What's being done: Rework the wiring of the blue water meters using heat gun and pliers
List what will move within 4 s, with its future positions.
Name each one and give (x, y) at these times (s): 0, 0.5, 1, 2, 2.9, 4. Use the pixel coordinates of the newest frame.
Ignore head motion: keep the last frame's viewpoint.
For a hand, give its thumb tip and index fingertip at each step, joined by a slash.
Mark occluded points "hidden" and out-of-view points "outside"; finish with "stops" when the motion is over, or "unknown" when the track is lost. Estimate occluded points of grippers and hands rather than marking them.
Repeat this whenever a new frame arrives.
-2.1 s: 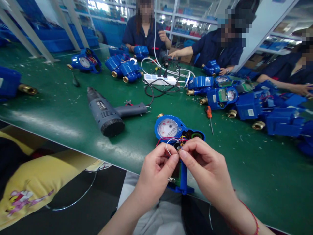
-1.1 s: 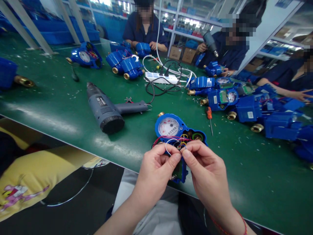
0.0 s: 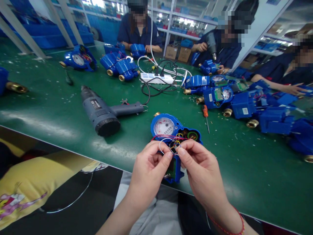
left hand: (175, 152)/(170, 160) (159, 142)/(161, 150) (163, 158)/(167, 154) (166, 151)/(165, 159) (175, 158)/(171, 159) (172, 157)/(175, 161)
right hand: (177, 149)/(178, 153) (177, 149)/(177, 154) (174, 152)/(174, 159) (170, 148)/(171, 154) (176, 141)/(176, 148) (178, 140)/(178, 144)

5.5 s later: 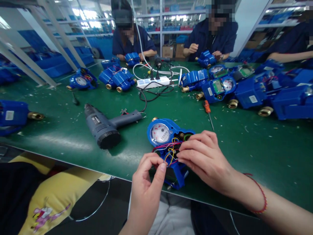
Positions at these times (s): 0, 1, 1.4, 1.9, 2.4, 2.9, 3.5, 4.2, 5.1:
left hand: (162, 162)/(164, 169) (148, 148)/(149, 159) (174, 162)/(174, 168) (169, 155)/(169, 159) (175, 162)/(174, 171) (162, 157)/(163, 163) (175, 158)/(170, 163) (175, 157)/(169, 167) (173, 163)/(171, 163)
right hand: (182, 157)/(179, 159) (183, 162)/(179, 167) (180, 160)/(177, 164) (191, 149)/(189, 153) (178, 158)/(176, 162) (175, 149)/(178, 154) (175, 153)/(175, 158) (175, 154)/(177, 160) (178, 151)/(176, 156)

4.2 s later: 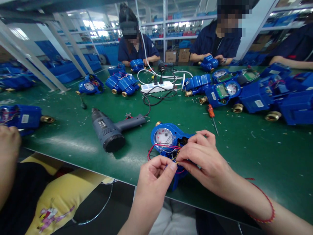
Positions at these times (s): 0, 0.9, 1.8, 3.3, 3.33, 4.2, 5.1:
left hand: (180, 162)/(173, 172) (177, 169)/(175, 168) (180, 165)/(175, 169) (179, 162)/(176, 168) (178, 162)/(176, 169) (178, 165)/(175, 168) (182, 164)/(177, 169)
right hand: (179, 159)/(181, 165) (182, 156)/(181, 161) (183, 163)/(181, 169) (188, 169)/(179, 171) (188, 169)/(180, 172) (179, 166)/(176, 167) (183, 166)/(181, 169)

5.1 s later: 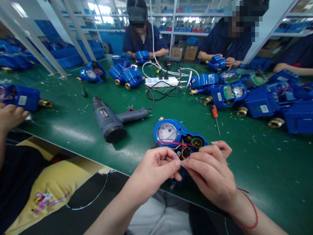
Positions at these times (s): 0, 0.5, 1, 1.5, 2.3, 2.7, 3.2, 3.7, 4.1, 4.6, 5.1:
blue water meter with wired display module: (176, 149) (177, 150) (177, 150) (177, 150) (178, 150) (178, 150) (178, 152) (174, 150) (170, 148) (165, 146) (164, 145)
left hand: (186, 160)/(180, 165) (185, 159)/(180, 166) (185, 159)/(181, 165) (179, 152)/(177, 161) (191, 161)/(182, 169) (188, 153)/(178, 161) (170, 190)/(177, 193) (159, 168)/(166, 166) (153, 158)/(147, 160) (147, 157)/(138, 159) (146, 153)/(137, 155)
right hand: (186, 163)/(184, 166) (193, 170)/(183, 171) (191, 170)/(185, 172) (193, 167)/(189, 172) (195, 165)/(192, 170) (200, 164)/(196, 173) (194, 163)/(193, 169) (191, 167)/(188, 170) (189, 166)/(182, 157) (176, 153)/(178, 159) (169, 145)/(165, 140)

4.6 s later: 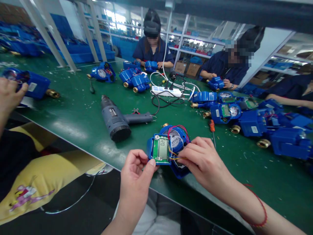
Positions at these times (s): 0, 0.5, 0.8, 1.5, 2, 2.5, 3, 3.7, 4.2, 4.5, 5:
blue water meter with wired display module: (171, 149) (170, 148) (172, 149) (178, 149) (180, 149) (179, 149) (179, 149) (179, 153) (178, 151) (177, 149) (179, 151)
left hand: (154, 157)/(145, 158) (153, 154)/(145, 154) (157, 154)/(159, 155) (177, 160)/(155, 144) (179, 162)/(156, 143) (180, 162)/(156, 144) (178, 165)/(156, 142) (190, 177)/(160, 137) (186, 173)/(158, 144) (188, 170)/(159, 136) (188, 172)/(164, 136)
right hand: (180, 156)/(181, 163) (175, 149)/(172, 144) (178, 153)/(179, 160) (191, 164)/(190, 166) (189, 156)/(191, 166) (199, 160)/(196, 155) (192, 160)/(192, 166) (201, 146)/(200, 146) (198, 156)/(198, 162) (202, 158)/(194, 156) (199, 156)/(198, 163)

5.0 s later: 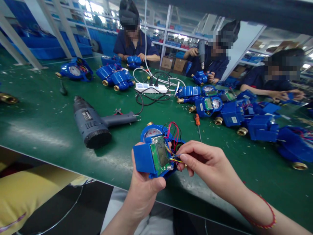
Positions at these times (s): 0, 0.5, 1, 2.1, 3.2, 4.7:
left hand: (166, 178)/(145, 138) (166, 182)/(161, 149) (176, 194)/(148, 157) (165, 184)/(154, 153) (163, 188)/(167, 152) (168, 189)/(159, 150)
right hand: (180, 156)/(179, 163) (182, 159)/(180, 165) (176, 161)/(175, 166) (198, 139)/(190, 150) (179, 166)/(170, 155) (178, 165)/(173, 156)

